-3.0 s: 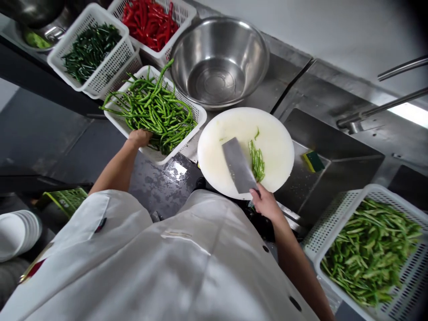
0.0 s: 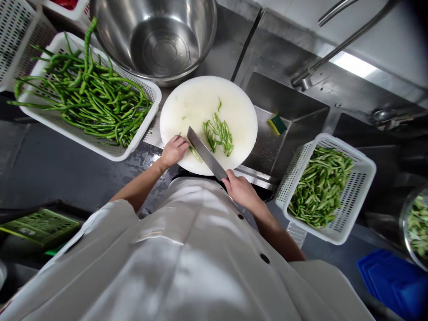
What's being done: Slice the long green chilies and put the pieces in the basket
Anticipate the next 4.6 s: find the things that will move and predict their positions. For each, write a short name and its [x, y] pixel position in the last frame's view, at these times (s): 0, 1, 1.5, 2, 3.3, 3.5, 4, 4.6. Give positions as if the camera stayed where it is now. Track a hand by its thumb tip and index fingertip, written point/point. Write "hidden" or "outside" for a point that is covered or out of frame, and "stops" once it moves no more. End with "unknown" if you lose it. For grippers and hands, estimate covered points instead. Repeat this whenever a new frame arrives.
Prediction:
steel cleaver: [207, 155] [198, 144] [188, 158] [215, 137] [202, 143] [213, 141] [224, 153] [221, 157]
long green chili: hidden hidden hidden hidden [187, 139] [191, 139] [202, 143] [206, 147]
long green chili: hidden hidden hidden hidden hidden [167, 128] [184, 116] [184, 116]
left hand: [186, 146]/[190, 147] [184, 147]/[190, 150] [102, 135]/[103, 134] [107, 135]/[107, 131] [185, 142]/[189, 142] [185, 137]/[190, 138] [199, 142]/[201, 145] [203, 145]/[207, 146]
right hand: [224, 180]/[226, 177] [214, 165]/[214, 160] [210, 176]/[210, 172] [226, 160]/[226, 158] [217, 172]/[218, 167] [224, 171]/[226, 167] [235, 182]/[234, 179] [233, 183]/[233, 178]

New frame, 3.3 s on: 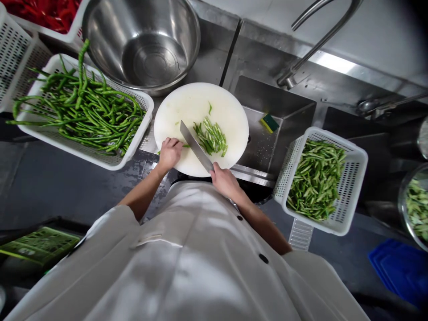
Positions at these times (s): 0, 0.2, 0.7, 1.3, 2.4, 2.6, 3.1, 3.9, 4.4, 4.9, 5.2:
steel cleaver: [196, 147] [206, 144] [218, 155] [216, 159] [210, 148] [214, 152] [211, 160] [203, 153] [196, 148] [196, 146] [195, 143]
long green chili: [182, 144] [186, 144] [197, 147] [201, 150] [201, 151] hidden hidden hidden hidden hidden hidden
long green chili: hidden [162, 135] [177, 123] [177, 123] [177, 123] [179, 125] [189, 147] [187, 146] [185, 145] [185, 145] [181, 142]
left hand: [181, 147]/[185, 147] [180, 142]/[185, 143] [193, 146]/[196, 149] [198, 148]/[202, 149] [194, 145]/[199, 148] [178, 128]/[186, 129] [188, 149]/[192, 149] [187, 148]/[191, 151] [180, 139]/[183, 141] [177, 141]/[182, 143] [161, 135]/[165, 136]
right hand: [213, 173]/[214, 169] [220, 172]/[221, 168] [232, 182]/[231, 179] [229, 183]/[229, 179] [223, 171]/[222, 171] [228, 178]/[227, 175] [227, 183]/[228, 179] [216, 176]/[217, 174] [211, 173]/[213, 169] [206, 168]/[209, 163] [208, 168]/[210, 164]

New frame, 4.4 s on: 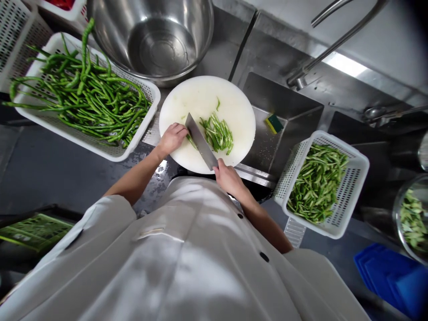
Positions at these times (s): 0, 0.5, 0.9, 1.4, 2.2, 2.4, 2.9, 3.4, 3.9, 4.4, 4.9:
steel cleaver: [202, 143] [201, 141] [200, 138] [217, 139] [216, 154] [207, 147] [207, 145] [202, 139] [216, 142] [216, 149] [208, 144]
long green chili: hidden hidden hidden [123, 132] [193, 139] [192, 137] [192, 139] [190, 134] [179, 142] [199, 144] [199, 144]
left hand: [185, 133]/[188, 135] [182, 135]/[187, 137] [167, 127]/[170, 129] [127, 126]/[125, 126] [193, 143]/[198, 143] [193, 142]/[198, 144] [191, 141]/[196, 144] [183, 130]/[186, 131] [184, 137]/[189, 139] [190, 137]/[195, 138] [189, 137]/[195, 138]
right hand: [216, 170]/[217, 166] [211, 164]/[213, 160] [213, 164]/[214, 160] [228, 162]/[228, 161] [232, 181]/[234, 175] [223, 175]/[224, 173] [219, 169]/[221, 166] [216, 165]/[217, 161] [228, 167]/[229, 164] [233, 175]/[235, 171] [222, 170]/[224, 166]

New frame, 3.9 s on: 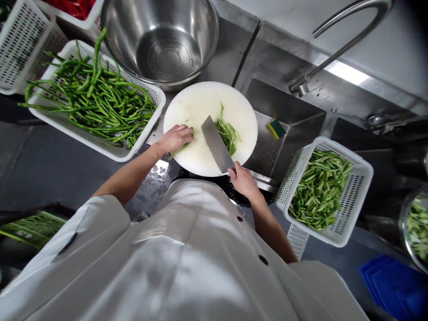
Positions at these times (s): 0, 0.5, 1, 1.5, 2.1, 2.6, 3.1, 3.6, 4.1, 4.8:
steel cleaver: [218, 145] [218, 151] [211, 146] [210, 144] [212, 155] [204, 149] [213, 145] [209, 156] [202, 146] [234, 146]
pile of sliced green chili strips: [228, 136] [228, 136] [228, 136] [228, 136] [228, 136] [228, 136] [228, 136] [228, 136] [228, 136] [227, 126]
long green chili: [182, 144] [202, 146] [202, 147] [195, 142] [194, 150] [194, 150] [192, 147] [194, 152] [194, 151] hidden
left hand: [187, 139]/[192, 141] [193, 140]/[198, 141] [192, 140]/[197, 141] [191, 139]/[196, 141] [192, 146]/[196, 148] [190, 146]/[195, 148] [188, 142]/[192, 142] [192, 146]/[195, 148] [191, 145]/[194, 148] [237, 149]/[233, 132]
right hand: [230, 170]/[231, 167] [235, 178]/[236, 174] [224, 172]/[225, 169] [225, 167]/[224, 164] [226, 180]/[228, 176] [216, 175]/[216, 172] [224, 172]/[225, 169] [222, 180]/[221, 179] [211, 173]/[211, 173] [231, 165]/[233, 169]

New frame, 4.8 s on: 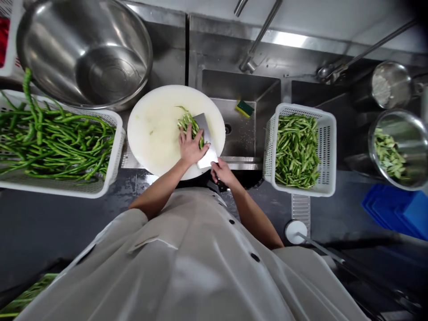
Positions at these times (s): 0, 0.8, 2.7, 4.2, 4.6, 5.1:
steel cleaver: [205, 143] [296, 157] [303, 137] [319, 147] [376, 130] [217, 109]
white basket of sliced chilies: [302, 150] [302, 150] [302, 150] [294, 148] [297, 157] [297, 157]
pile of sliced green chili strips: [191, 128] [309, 127] hidden hidden hidden hidden
left hand: [210, 144]/[201, 130] [307, 151]/[307, 137] [275, 130]/[276, 127] [263, 160]/[260, 162] [251, 151]/[241, 157] unknown
right hand: [209, 162]/[213, 164] [289, 182]/[282, 187] [292, 172]/[289, 177] [318, 168]/[321, 173] [355, 160]/[351, 166] [232, 153]/[230, 150]

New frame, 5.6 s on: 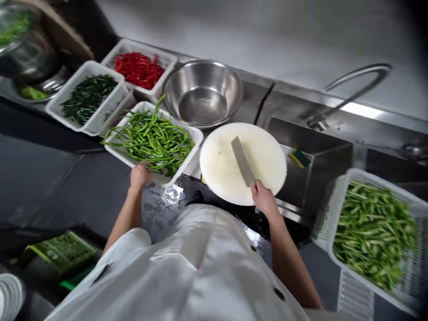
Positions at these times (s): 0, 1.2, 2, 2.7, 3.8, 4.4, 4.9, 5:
steel cleaver: [243, 162] [245, 165] [246, 164] [260, 185] [248, 172] [233, 154] [249, 171] [248, 173]
long green chili: hidden hidden [163, 136] [229, 162] [228, 159] [222, 150] [229, 166] [230, 165]
right hand: [252, 186]/[251, 184] [253, 190]/[252, 190] [253, 186]/[253, 186] [281, 214]/[279, 210] [263, 197]/[263, 194] [245, 177]/[244, 175] [263, 195]/[263, 193] [265, 199]/[264, 197]

